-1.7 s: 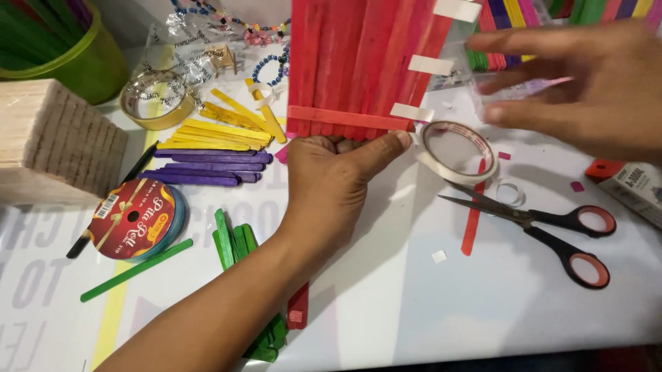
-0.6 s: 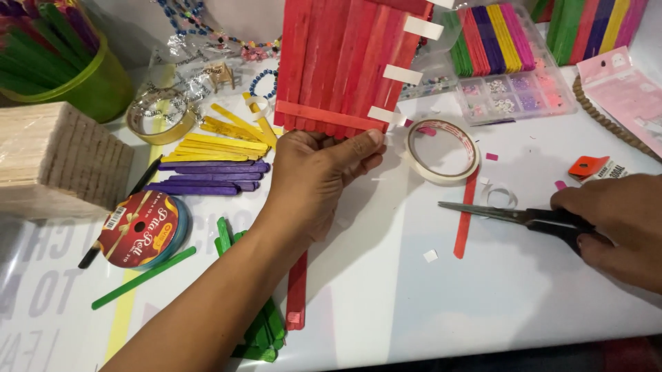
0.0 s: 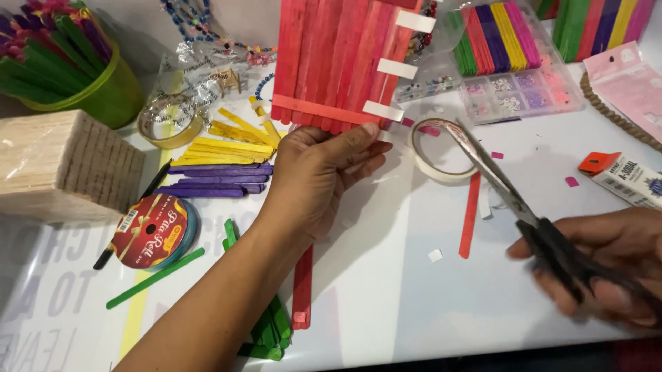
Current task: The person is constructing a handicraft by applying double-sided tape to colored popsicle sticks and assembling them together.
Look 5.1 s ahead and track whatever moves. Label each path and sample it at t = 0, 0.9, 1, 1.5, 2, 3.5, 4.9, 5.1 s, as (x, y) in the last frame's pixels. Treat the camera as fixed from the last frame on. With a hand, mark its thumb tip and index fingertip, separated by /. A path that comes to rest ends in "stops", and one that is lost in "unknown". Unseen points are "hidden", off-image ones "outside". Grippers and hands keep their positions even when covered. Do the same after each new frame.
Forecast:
wide red popsicle stick panel: (343, 57) (325, 65) (323, 67) (321, 73) (330, 75) (332, 67) (235, 31) (233, 29)
black and red scissors: (522, 212) (415, 214) (417, 214) (409, 205) (415, 198) (464, 257) (513, 212) (513, 212)
white double-sided tape roll: (445, 150) (451, 145) (447, 145) (448, 150) (453, 155) (470, 140) stops
left hand: (374, 129)/(371, 129) (376, 132)/(380, 140) (376, 132)/(380, 140) (377, 132)/(386, 146) (380, 138)/(386, 150) (377, 131)/(386, 142) (309, 78)/(317, 77) (315, 83)/(311, 71)
right hand: (600, 297)/(517, 246) (408, 295)/(395, 271) (410, 292)/(398, 271) (397, 277)/(393, 259) (402, 269)/(398, 253) (490, 362)/(456, 288) (468, 155)/(469, 131) (376, 97)/(360, 51)

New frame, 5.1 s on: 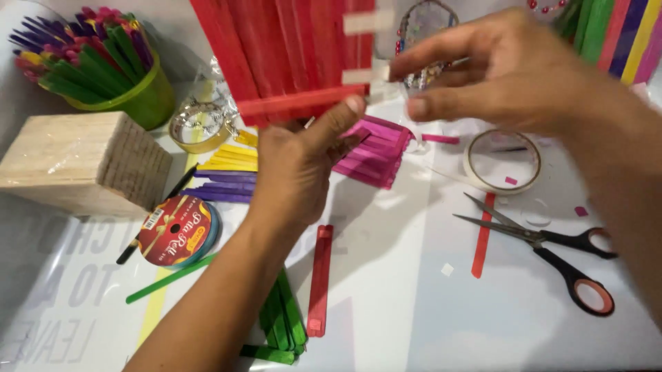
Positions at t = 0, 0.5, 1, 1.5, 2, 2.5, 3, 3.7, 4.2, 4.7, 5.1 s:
wide red popsicle stick panel: (290, 50) (375, 41) (315, 140) (307, 159) (312, 170) (328, 168) (328, 176) (330, 186) stops
pink popsicle stick panel: (372, 152) (372, 152) (372, 152) (375, 149) (389, 108) (445, 111) (454, 132) (438, 155) (446, 121) (442, 148) (438, 154)
left hand: (359, 102)/(353, 90) (262, 78)/(312, 45) (296, 118)/(314, 93) (293, 133)/(306, 124) (302, 149)/(309, 140) (314, 150)/(319, 150) (319, 153)/(328, 154) (319, 168)/(339, 158) (350, 165)/(336, 168) (355, 171)/(328, 174) (353, 168)/(323, 175)
right hand: (411, 118)/(397, 75) (416, 73)/(413, 54) (378, 149)/(361, 124) (376, 183)/(411, 141) (413, 109)/(409, 73) (472, 104)/(473, 79) (480, 131)/(476, 101) (460, 136)/(453, 129) (462, 149)/(460, 127) (463, 170)/(452, 152) (460, 173)/(446, 157)

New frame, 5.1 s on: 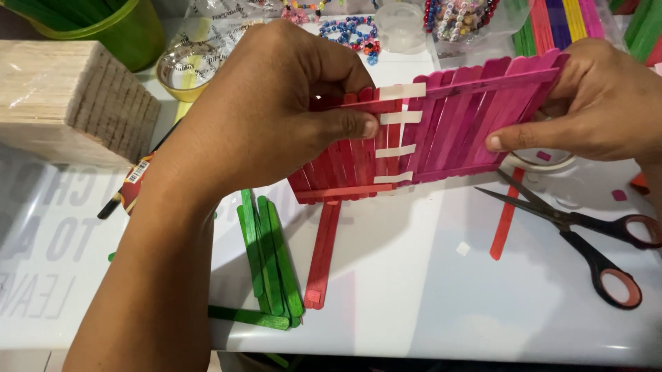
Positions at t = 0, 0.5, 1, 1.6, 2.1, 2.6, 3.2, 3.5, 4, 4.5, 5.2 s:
wide red popsicle stick panel: (343, 151) (342, 149) (343, 151) (329, 136) (294, 104) (302, 127) (334, 145) (330, 144) stops
pink popsicle stick panel: (476, 119) (477, 117) (477, 122) (476, 116) (460, 178) stops
narrow red popsicle stick strip: (323, 253) (323, 253) (323, 253) (323, 253) (323, 253) (329, 273) (424, 100) (415, 109) (405, 119) stops
left hand: (373, 128)/(338, 133) (370, 125)/(333, 130) (373, 128)/(344, 136) (357, 109)/(338, 110) (307, 65)/(289, 63) (319, 93)/(306, 91) (374, 98)/(371, 88) (374, 99)/(372, 108) (370, 104)/(376, 98) (367, 99)/(378, 95) (369, 105)/(384, 95)
right hand: (493, 144)/(478, 126) (496, 147)/(483, 127) (497, 150)/(480, 132) (510, 144)/(501, 126) (448, 150)/(439, 119) (369, 236)/(384, 241) (431, 128)/(437, 115) (425, 137)/(427, 119) (416, 147)/(415, 131) stops

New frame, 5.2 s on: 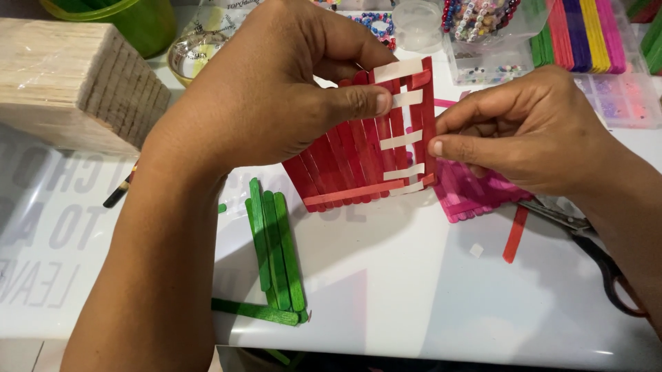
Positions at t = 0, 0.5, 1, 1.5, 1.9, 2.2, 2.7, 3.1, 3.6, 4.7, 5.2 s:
wide red popsicle stick panel: (348, 143) (349, 142) (348, 145) (349, 146) (348, 147) (348, 148) (348, 149) (353, 151) (359, 148) (436, 145) (446, 124)
narrow red popsicle stick strip: (423, 122) (423, 121) (421, 122) (418, 123) (418, 125) (417, 127) (417, 128) (419, 129) (420, 121) (481, 87) (498, 70)
left hand: (394, 102)/(409, 93) (390, 98)/(410, 92) (389, 101)/(407, 97) (387, 100)/(405, 98) (386, 103)/(405, 102) (384, 104)/(404, 104) (381, 105)/(396, 106) (389, 104)/(403, 89) (392, 93)/(397, 92) (441, 66)/(453, 74) (424, 49)/(454, 41)
right hand: (432, 151)/(430, 133) (430, 150)/(429, 134) (426, 152)/(428, 134) (426, 156)/(427, 137) (425, 157)/(427, 139) (424, 157)/(427, 140) (424, 157)/(427, 139) (420, 154)/(429, 142) (423, 137)/(437, 135) (497, 84)/(496, 98) (506, 77)/(508, 104)

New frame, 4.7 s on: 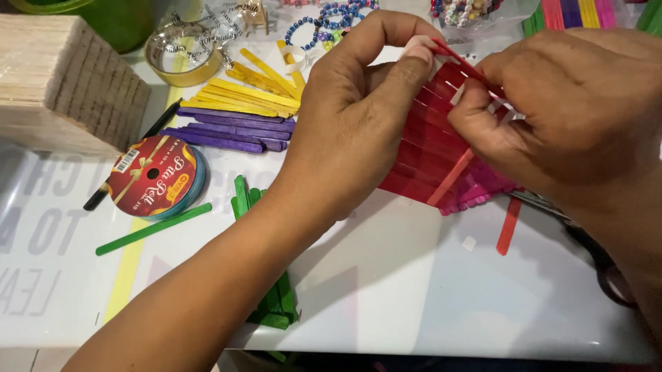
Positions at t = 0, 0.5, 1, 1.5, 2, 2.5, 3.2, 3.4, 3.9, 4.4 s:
wide red popsicle stick panel: (426, 134) (436, 112) (436, 106) (432, 102) (438, 82) (433, 86) (428, 107) (425, 123) (465, 83) (456, 167)
narrow red popsicle stick strip: (471, 70) (486, 53) (495, 56) (464, 33) outside (474, 3) (464, 40) (459, 42) outside (432, 138)
left hand: (428, 49)/(442, 58) (409, 31)/(441, 21) (419, 31)/(450, 19) (394, 14)/(407, 23) outside/(381, 1) (435, 47)/(405, 2) (453, 94)/(457, 85) (447, 92)/(459, 86) (422, 79)/(439, 64) (491, 111)/(528, 43)
right hand: (489, 68)/(488, 84) (498, 60)/(501, 89) (497, 53)/(505, 85) (498, 71)/(498, 37) (571, 20)/outside (584, 6)/(565, 15) (543, 60)/(541, 52) (539, 58)/(535, 56) (533, 41)/(549, 33) (479, 138)/(480, 105)

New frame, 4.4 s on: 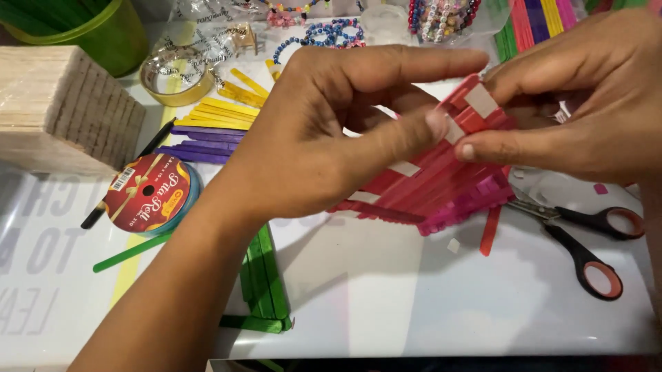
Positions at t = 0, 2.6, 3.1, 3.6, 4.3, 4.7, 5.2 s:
wide red popsicle stick panel: (429, 176) (469, 181) (475, 173) (487, 160) (491, 153) stops
narrow red popsicle stick strip: (405, 150) (406, 170) (411, 160) (419, 149) (425, 144) stops
left hand: (450, 125)/(480, 64) (426, 149)/(447, 101) (427, 141)/(448, 81) (432, 145)/(452, 76) (437, 146)/(451, 75) (441, 148)/(457, 81) (443, 143)/(452, 75)

